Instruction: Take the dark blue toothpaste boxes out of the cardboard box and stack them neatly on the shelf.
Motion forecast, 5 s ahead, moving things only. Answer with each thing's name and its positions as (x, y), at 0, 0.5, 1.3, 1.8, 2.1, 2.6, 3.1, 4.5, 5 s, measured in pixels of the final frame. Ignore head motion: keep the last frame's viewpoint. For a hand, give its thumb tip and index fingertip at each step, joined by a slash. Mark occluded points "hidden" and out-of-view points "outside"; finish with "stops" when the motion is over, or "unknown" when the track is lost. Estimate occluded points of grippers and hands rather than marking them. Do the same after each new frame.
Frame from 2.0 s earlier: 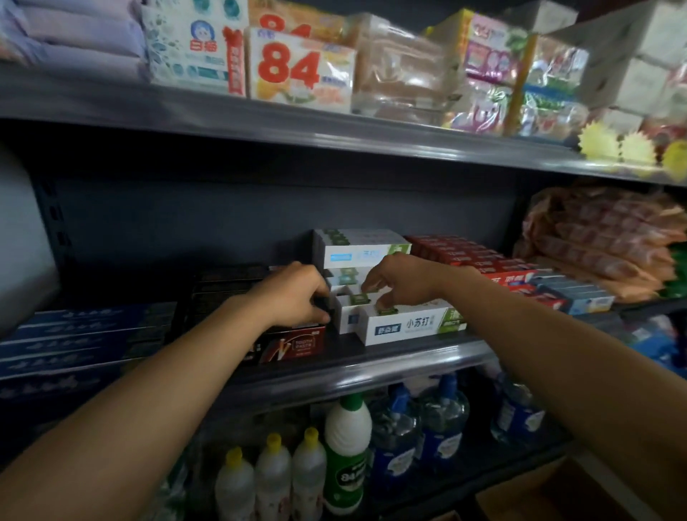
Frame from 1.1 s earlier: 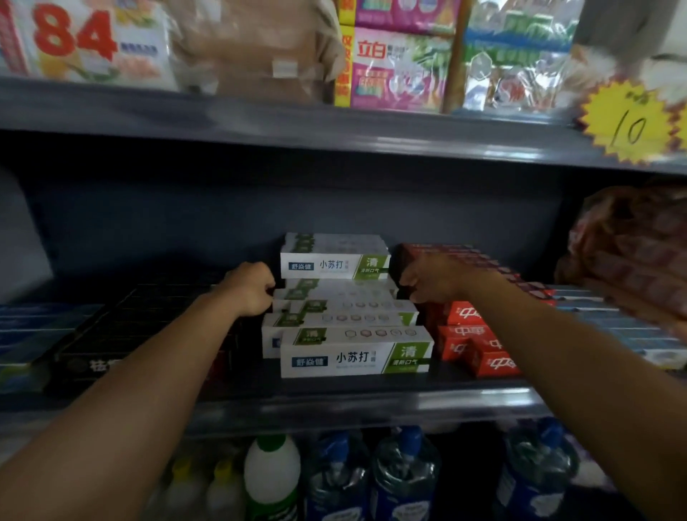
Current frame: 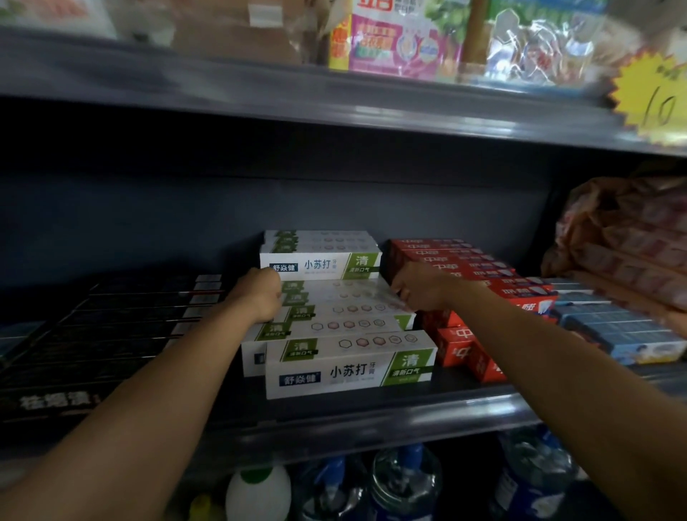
white and green toothpaste box: (328, 327) (328, 327) (328, 327) (325, 325) (342, 338) stops
left hand: (273, 296)/(274, 298) (259, 301)/(267, 304) (255, 306)/(263, 312) (229, 337)/(241, 342) (266, 339)/(274, 344) (269, 334)/(276, 340) (274, 331)/(279, 337) (280, 370)/(272, 363) (274, 347)/(272, 348)
right hand: (402, 294)/(395, 291) (412, 303)/(415, 306) (410, 304)/(401, 296) (424, 317)/(407, 305) (428, 322)/(408, 306) (429, 323)/(417, 315) (427, 320)/(413, 314) (426, 349)/(411, 323) (429, 335)/(414, 313)

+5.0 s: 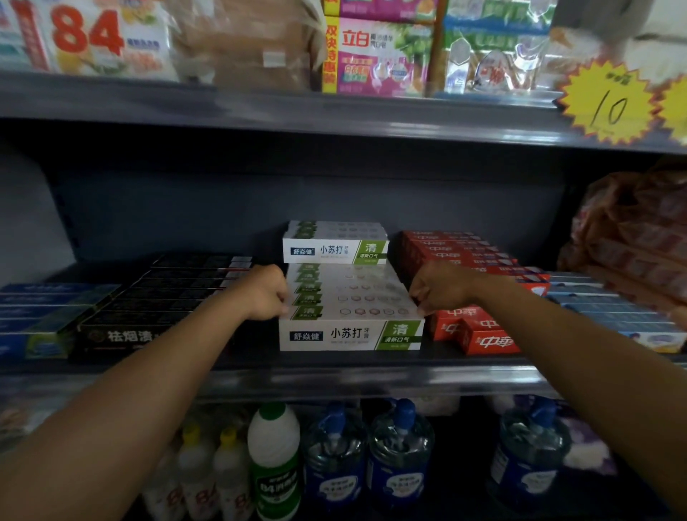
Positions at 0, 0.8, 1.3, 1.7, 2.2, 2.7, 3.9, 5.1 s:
left hand: (287, 310)/(285, 311) (282, 253)/(285, 247) (287, 249)/(293, 244) (287, 248)/(292, 244) (286, 255)/(292, 241) (288, 259)/(295, 244) (350, 262)/(359, 246) (441, 271)/(431, 266)
right hand: (418, 309)/(409, 292) (385, 250)/(388, 240) (392, 249)/(393, 244) (393, 248)/(394, 244) (390, 249)/(393, 243) (387, 248)/(392, 242) (416, 252)/(411, 246) (560, 259)/(556, 257)

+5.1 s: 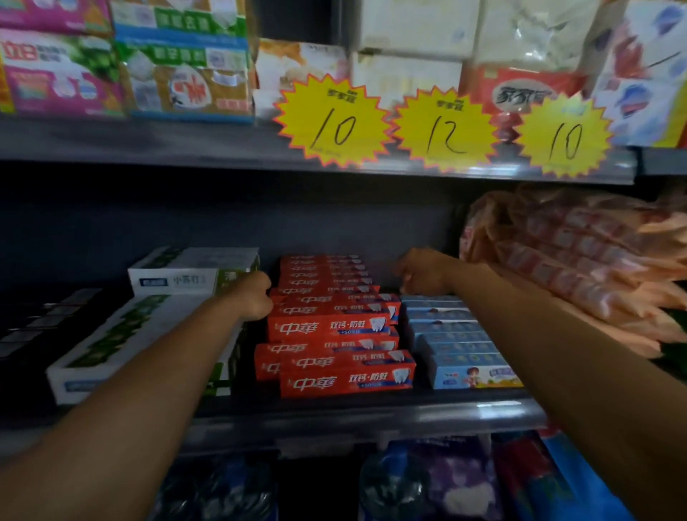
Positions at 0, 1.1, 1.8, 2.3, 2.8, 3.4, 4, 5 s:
left hand: (272, 303)/(270, 297) (281, 295)/(287, 303) (276, 307)/(278, 316) (277, 309)/(277, 319) (268, 315)/(278, 317) (263, 317)/(270, 324) (252, 318)/(260, 323) (273, 325)/(280, 328)
right hand: (402, 286)/(402, 283) (388, 291)/(388, 296) (388, 299)/(395, 305) (382, 305)/(389, 308) (389, 316)/(398, 319) (406, 314)/(411, 316) (410, 303)/(408, 307) (333, 299)/(319, 306)

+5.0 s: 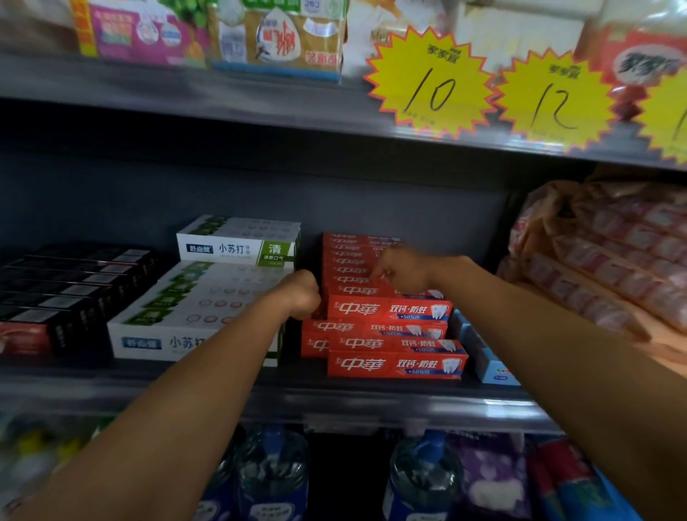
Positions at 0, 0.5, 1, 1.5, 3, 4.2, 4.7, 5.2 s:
red toothpaste box: (372, 330) (372, 330) (372, 330) (372, 330) (372, 330) (370, 330) (385, 330) (389, 330)
left hand: (320, 302)/(326, 305) (318, 303)/(323, 305) (322, 304)/(326, 300) (318, 308)/(322, 304) (320, 308)/(325, 309) (306, 329)/(312, 317) (317, 332)/(327, 334) (324, 332)/(336, 332)
right hand: (381, 282)/(366, 287) (382, 283)/(366, 287) (384, 284)/(370, 286) (416, 263)/(407, 268) (437, 319)/(435, 319) (434, 337)/(428, 331) (441, 335)/(428, 335) (450, 336)/(431, 334)

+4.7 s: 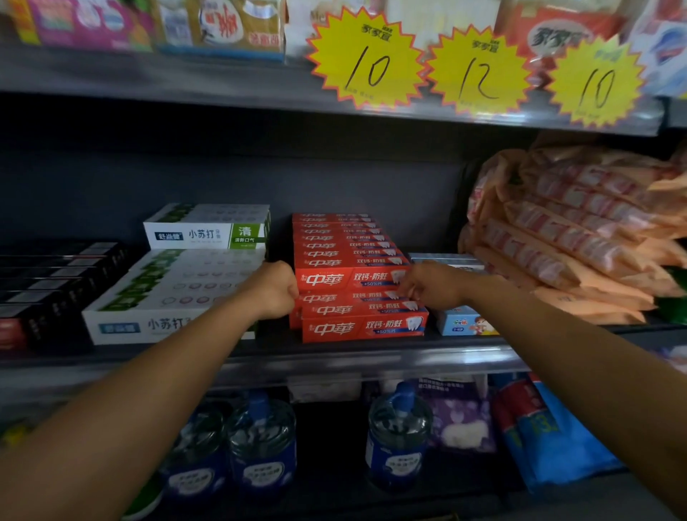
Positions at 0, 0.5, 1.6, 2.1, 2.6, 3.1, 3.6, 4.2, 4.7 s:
left hand: (290, 304)/(300, 304) (297, 303)/(308, 303) (305, 324)/(310, 307) (304, 322)/(306, 306) (306, 309)/(308, 295) (405, 297)/(406, 289) (435, 271)/(436, 274) (431, 269)/(424, 265) (436, 274)/(436, 277)
right hand: (404, 297)/(394, 299) (412, 297)/(396, 297) (410, 313)/(403, 302) (410, 312)/(402, 300) (412, 313)/(404, 297) (492, 294)/(483, 272) (511, 268)/(501, 265) (487, 268)/(481, 269) (498, 271)/(484, 277)

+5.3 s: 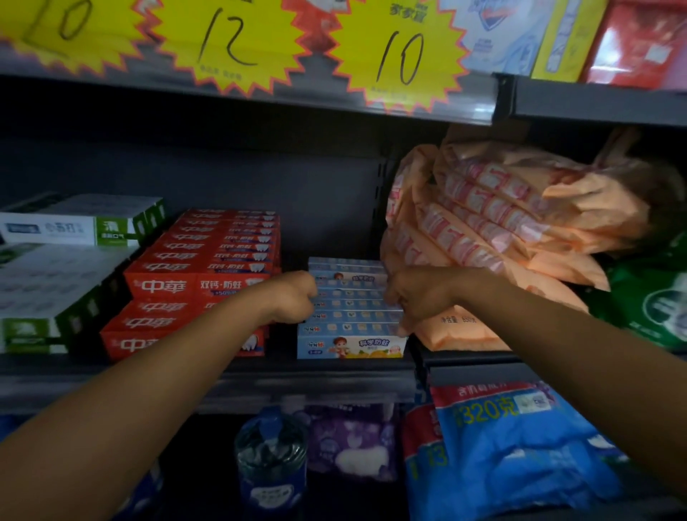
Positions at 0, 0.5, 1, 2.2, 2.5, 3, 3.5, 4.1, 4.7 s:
left hand: (299, 309)/(314, 316) (293, 330)/(311, 325) (301, 323)/(311, 316) (299, 294)/(307, 296) (302, 257)/(316, 253) (319, 270)/(319, 266) (316, 266)/(317, 263) (307, 270)/(313, 273) (305, 286)/(310, 290)
right hand: (394, 332)/(388, 313) (397, 333)/(388, 314) (399, 339)/(386, 315) (397, 301)/(384, 290) (391, 264)/(373, 245) (380, 276)/(363, 252) (382, 279)/(370, 264) (387, 274)/(371, 268) (388, 285)/(383, 287)

